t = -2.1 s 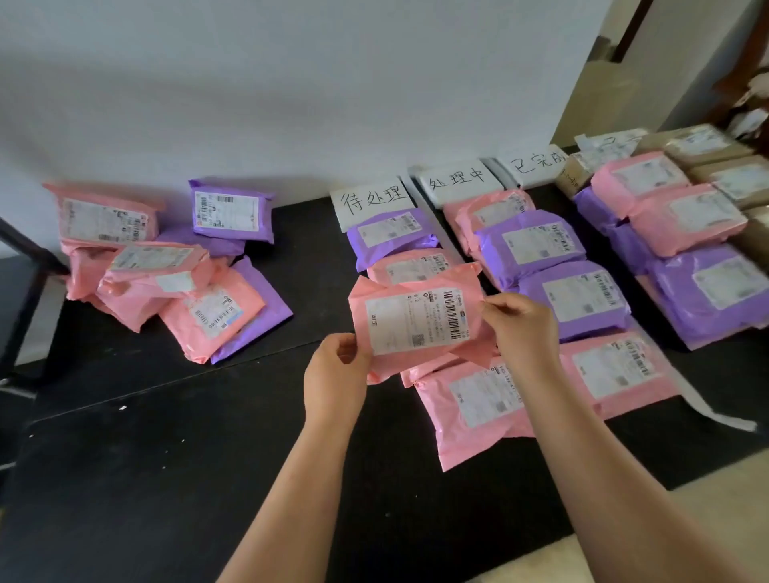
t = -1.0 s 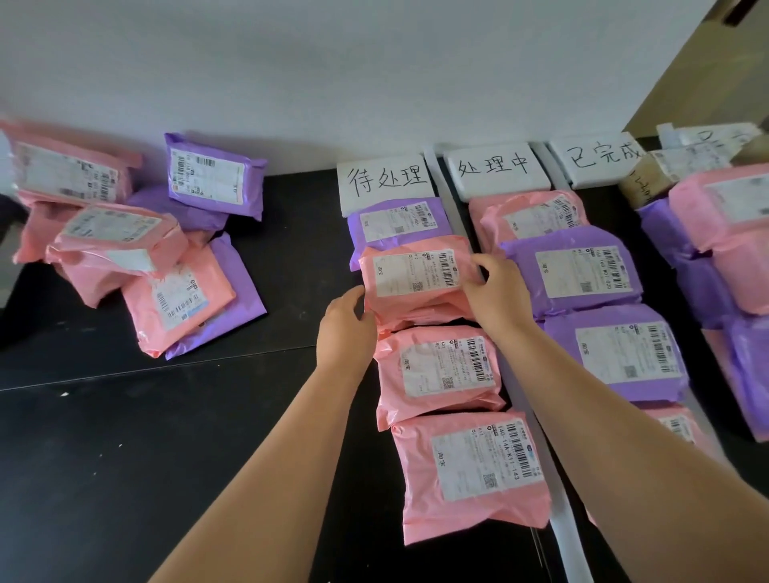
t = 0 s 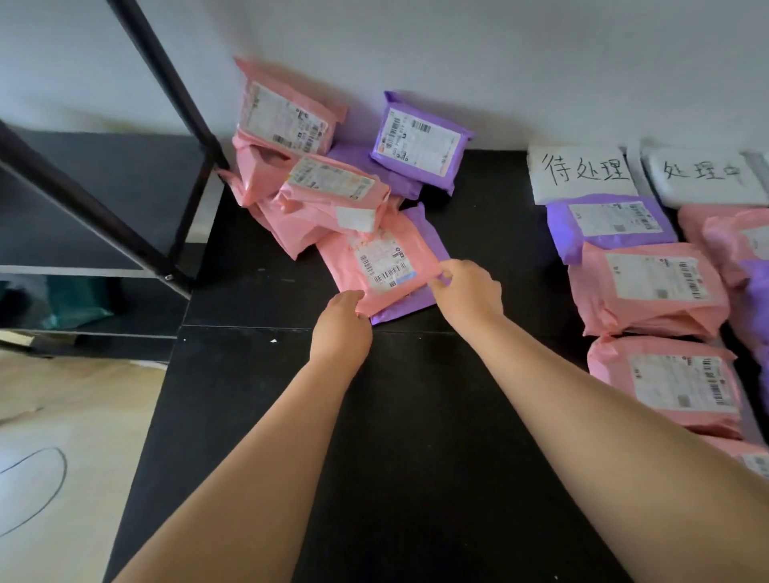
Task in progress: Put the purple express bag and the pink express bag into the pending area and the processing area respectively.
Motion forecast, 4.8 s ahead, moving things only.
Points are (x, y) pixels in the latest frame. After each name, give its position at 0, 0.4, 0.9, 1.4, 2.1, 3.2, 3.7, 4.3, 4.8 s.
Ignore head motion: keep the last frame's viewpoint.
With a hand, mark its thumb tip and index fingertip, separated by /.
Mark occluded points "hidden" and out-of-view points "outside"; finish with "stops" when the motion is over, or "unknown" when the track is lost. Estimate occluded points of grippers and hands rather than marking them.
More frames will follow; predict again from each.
flat pink mailer bag with orange handwriting: (381, 261) (378, 264) (381, 279) (394, 337) (418, 468) (408, 493) (419, 503) (431, 493) (438, 499)
left hand: (356, 313)/(357, 287) (355, 323)/(361, 294) (346, 325)/(356, 297) (383, 329)/(405, 280) (376, 453)/(371, 446) (365, 504)/(355, 491) (376, 513)/(381, 508) (383, 498)/(373, 493) (389, 495)/(393, 504)
right hand: (435, 277)/(437, 270) (423, 273)/(436, 272) (431, 290)/(423, 279) (463, 325)/(446, 311) (490, 457)/(495, 422) (449, 520)/(452, 478) (474, 498)/(482, 470) (501, 481)/(507, 478) (528, 481)/(520, 481)

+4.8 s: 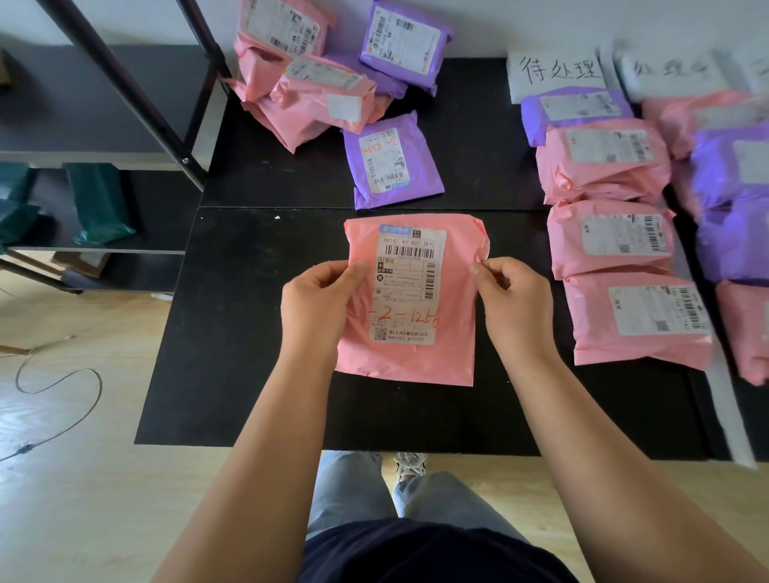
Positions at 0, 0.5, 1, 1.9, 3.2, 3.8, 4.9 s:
flat pink mailer bag with orange handwriting: (410, 297) (402, 284) (421, 276) (467, 303) (741, 379) outside (736, 289)
left hand: (366, 261)/(369, 271) (349, 253)/(358, 267) (371, 271)/(364, 262) (421, 279)/(431, 281) outside outside outside
right hand: (475, 263)/(471, 270) (453, 271)/(460, 275) (479, 255)/(475, 265) (529, 281)/(547, 256) outside outside outside

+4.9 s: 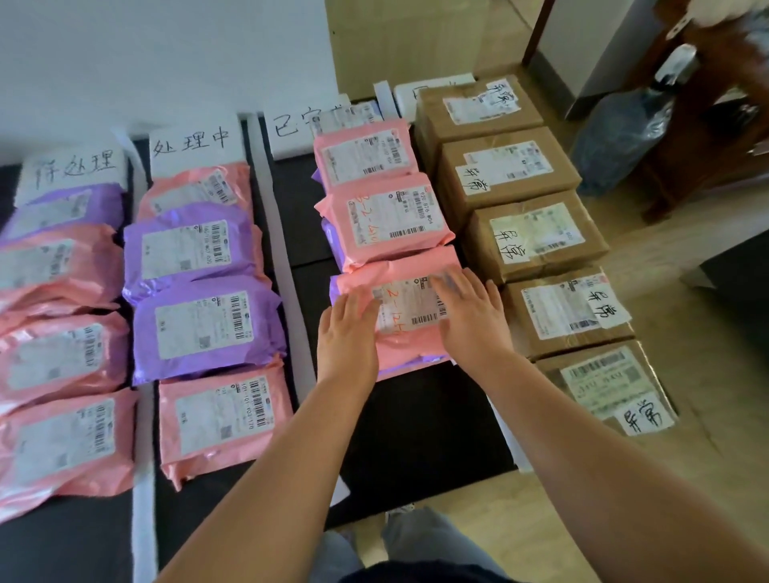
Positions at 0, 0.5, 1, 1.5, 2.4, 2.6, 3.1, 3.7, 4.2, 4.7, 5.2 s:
flat pink mailer bag with orange handwriting: (402, 307) (402, 311) (408, 302) (448, 273) (448, 273) hidden hidden hidden hidden hidden hidden
left hand: (365, 330)/(375, 294) (364, 329)/(376, 291) (348, 333)/(348, 293) (177, 409)/(169, 360) outside outside outside outside outside outside outside
right hand: (453, 316)/(435, 269) (453, 321)/(433, 275) (436, 315)/(430, 277) (265, 369)/(258, 327) outside outside outside outside outside outside outside

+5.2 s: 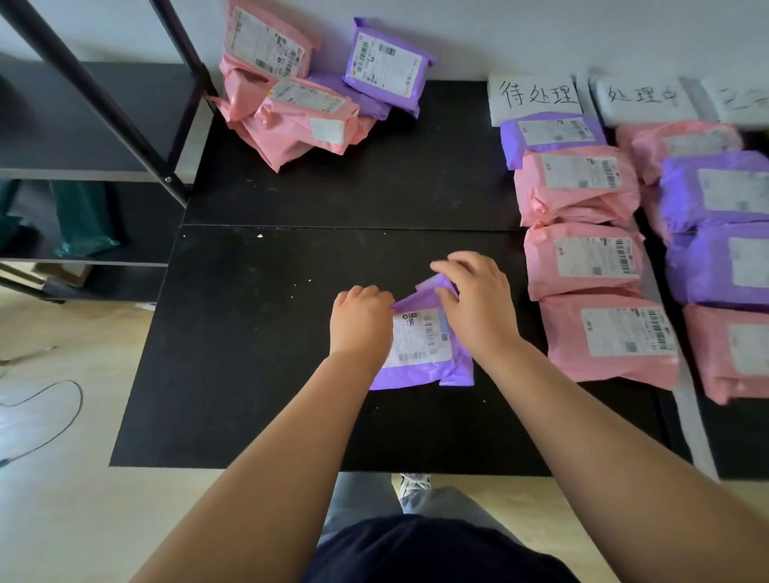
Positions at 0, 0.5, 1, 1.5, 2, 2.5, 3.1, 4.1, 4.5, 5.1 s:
purple mailer bag with orange handwriting: (415, 339) (420, 360) (421, 365) (421, 367) (438, 350) (454, 308) (464, 280) (496, 256) (465, 240) (450, 217)
left hand: (380, 308)/(386, 307) (392, 362)/(389, 367) (396, 370)/(392, 377) (395, 373)/(392, 371) (413, 362)/(407, 358) (427, 323)/(415, 317) (412, 215)/(412, 227) (461, 230)/(458, 256) (425, 219)/(428, 235) (401, 206)/(396, 239)
right hand: (442, 287)/(436, 266) (444, 363)/(459, 342) (442, 378)/(456, 346) (456, 354)/(465, 330) (470, 312)/(482, 313) (498, 263)/(504, 270) (530, 216)/(529, 238) (603, 173)/(597, 219) (550, 195)/(548, 196) (534, 216)/(524, 239)

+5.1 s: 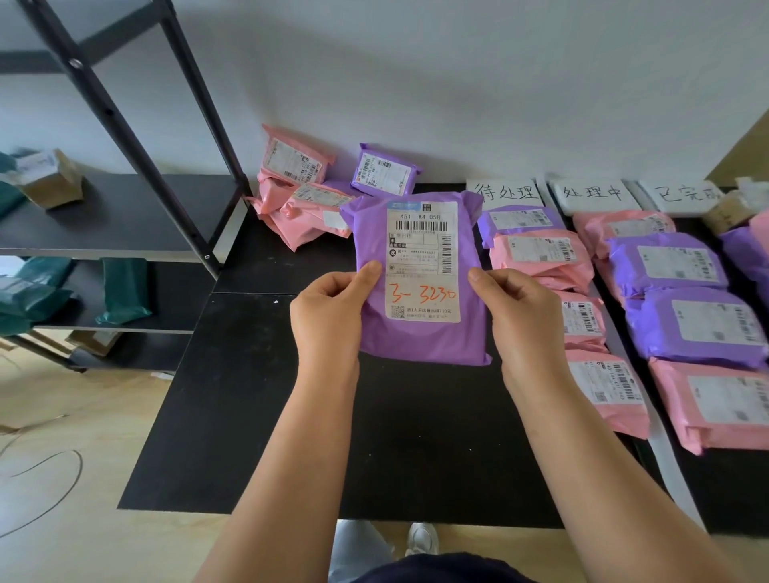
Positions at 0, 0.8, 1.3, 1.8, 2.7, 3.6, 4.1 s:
purple mailer bag with orange handwriting: (422, 276) (424, 299) (458, 387) (639, 424) outside (759, 361) (735, 367)
left hand: (377, 263)/(374, 286) (381, 289)/(388, 286) (422, 347)/(427, 348) (643, 416)/(619, 382) outside outside outside
right hand: (473, 271)/(469, 288) (502, 291)/(508, 280) (507, 387)/(510, 383) outside outside outside outside

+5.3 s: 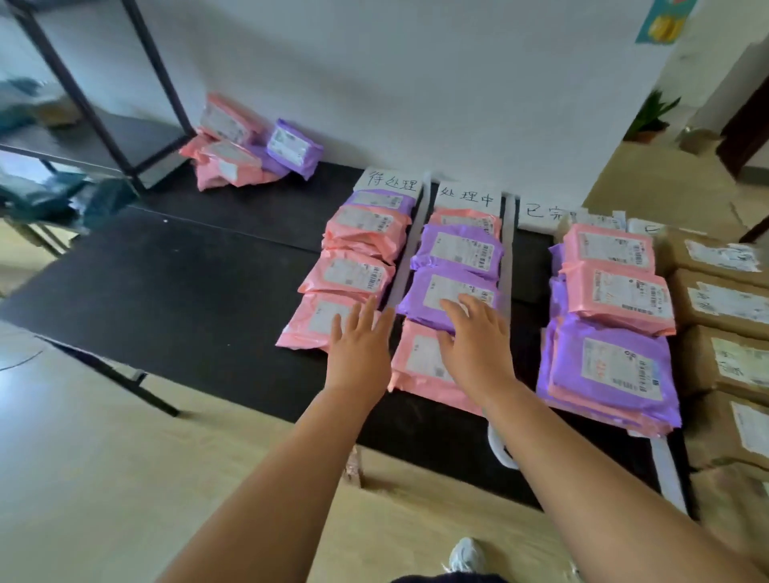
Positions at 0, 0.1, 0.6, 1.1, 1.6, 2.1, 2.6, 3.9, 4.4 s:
boxy pink mailer bag with two white labels: (231, 160) (231, 160) (231, 160) (231, 160) (231, 160) (231, 160) (229, 161) (186, 223) (195, 217)
left hand: (375, 340)/(387, 295) (323, 348)/(333, 299) (147, 324)/(144, 279) (116, 236)/(116, 202) (138, 187)/(144, 163) (159, 162)/(169, 144) (184, 166)/(191, 151) (148, 220)/(160, 217) (150, 223)/(160, 219)
right hand: (442, 330)/(444, 298) (388, 336)/(388, 304) (210, 317)/(215, 281) (186, 233)/(192, 207) (193, 193)/(203, 173) (197, 167)/(215, 156) (228, 168)/(238, 166) (176, 236)/(176, 236) (191, 229)/(194, 231)

